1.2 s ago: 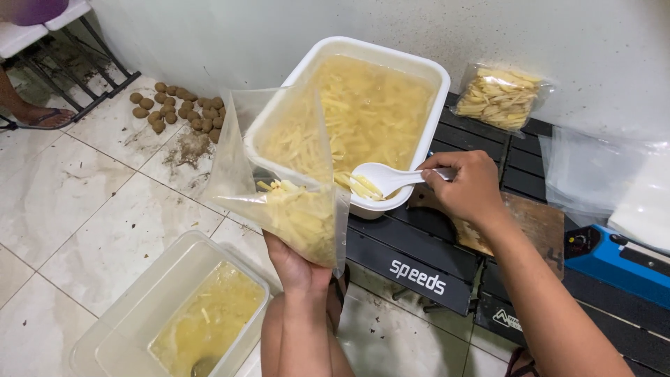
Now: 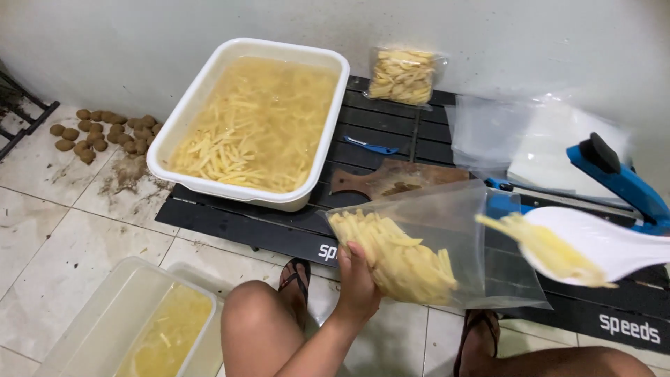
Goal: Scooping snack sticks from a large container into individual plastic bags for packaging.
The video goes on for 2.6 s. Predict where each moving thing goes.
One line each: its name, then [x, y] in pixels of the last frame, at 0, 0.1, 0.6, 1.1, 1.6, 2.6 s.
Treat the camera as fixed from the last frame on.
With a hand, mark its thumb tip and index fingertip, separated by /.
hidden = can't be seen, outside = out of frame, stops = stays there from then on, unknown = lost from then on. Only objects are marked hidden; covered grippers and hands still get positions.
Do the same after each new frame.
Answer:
white plastic serving spoon: hidden hidden [482, 247] [502, 249] [501, 245] [511, 236]
open clear plastic bag of potato sticks: [424, 249] [433, 255] [450, 272] [459, 261] [461, 259] [450, 245]
left hand: [350, 243]/[372, 221] [359, 244]/[387, 223] [390, 244]/[405, 237] [392, 239]/[410, 224] [408, 248]/[406, 231] [397, 237]/[394, 217]

